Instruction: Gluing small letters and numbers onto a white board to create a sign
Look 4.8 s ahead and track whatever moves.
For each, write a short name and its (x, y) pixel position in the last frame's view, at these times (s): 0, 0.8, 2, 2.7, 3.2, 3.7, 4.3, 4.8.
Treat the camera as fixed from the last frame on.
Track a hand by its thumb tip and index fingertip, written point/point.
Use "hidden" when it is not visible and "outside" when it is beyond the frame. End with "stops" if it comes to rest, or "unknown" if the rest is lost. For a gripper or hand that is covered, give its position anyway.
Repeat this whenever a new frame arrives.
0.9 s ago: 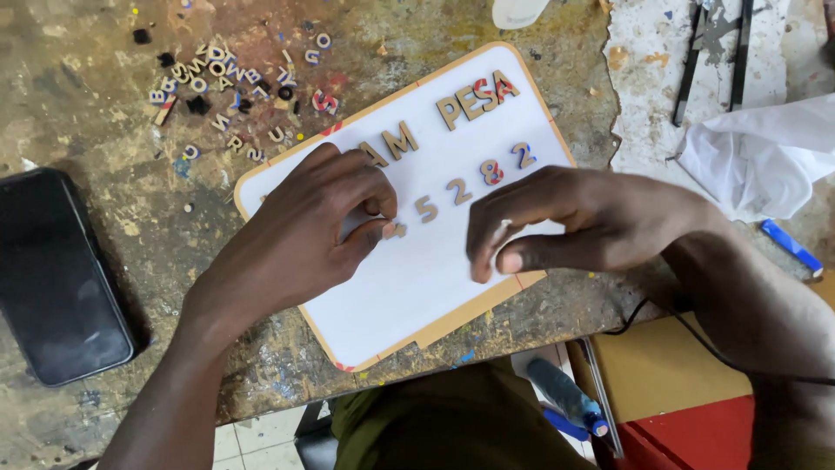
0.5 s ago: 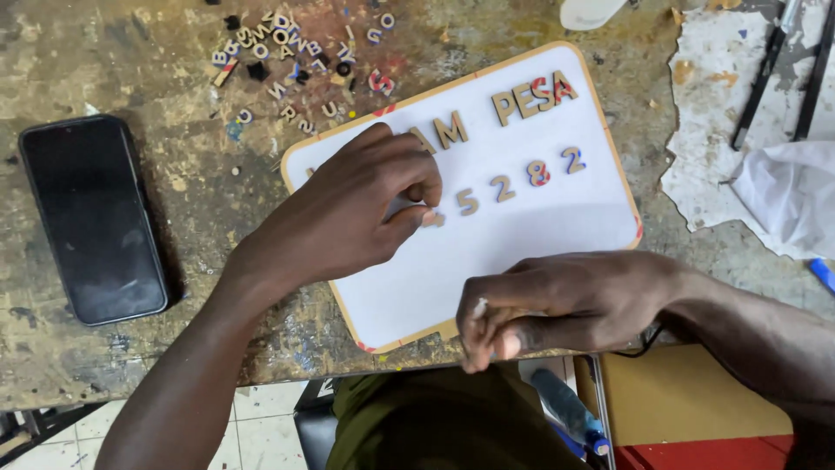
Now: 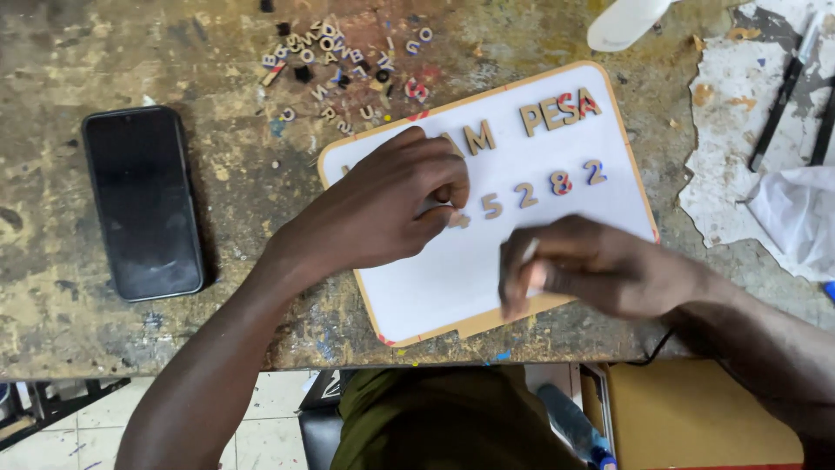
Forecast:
left hand: (454, 216)/(442, 215) (464, 344)/(426, 279) (459, 345)/(430, 320) (473, 372)/(469, 361) (469, 343)/(473, 287) (479, 349)/(468, 308) (451, 337)/(423, 343) (405, 364)/(400, 364)
right hand: (529, 279)/(513, 312) (537, 222)/(518, 234) (550, 326)/(520, 313) (537, 276)/(496, 249) (578, 289)/(590, 276) (553, 301)/(567, 286) (561, 393)/(552, 376) (615, 194)/(614, 204)

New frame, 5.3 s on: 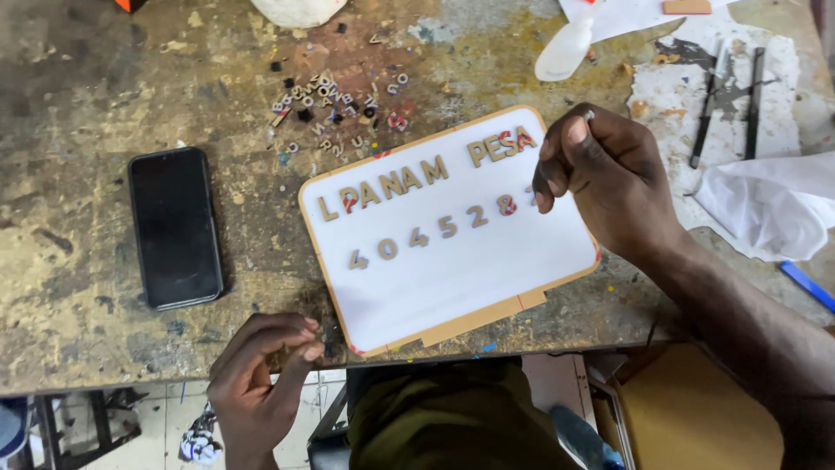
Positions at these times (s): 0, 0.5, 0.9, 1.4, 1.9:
left hand: (316, 340)/(312, 340) (335, 327)/(334, 313) (397, 277)/(380, 231) (307, 256)/(291, 237) (280, 260)/(262, 239)
right hand: (572, 127)/(551, 159) (566, 129)/(545, 157) (498, 204)/(489, 210) (487, 222)/(479, 218) (507, 172)/(524, 172)

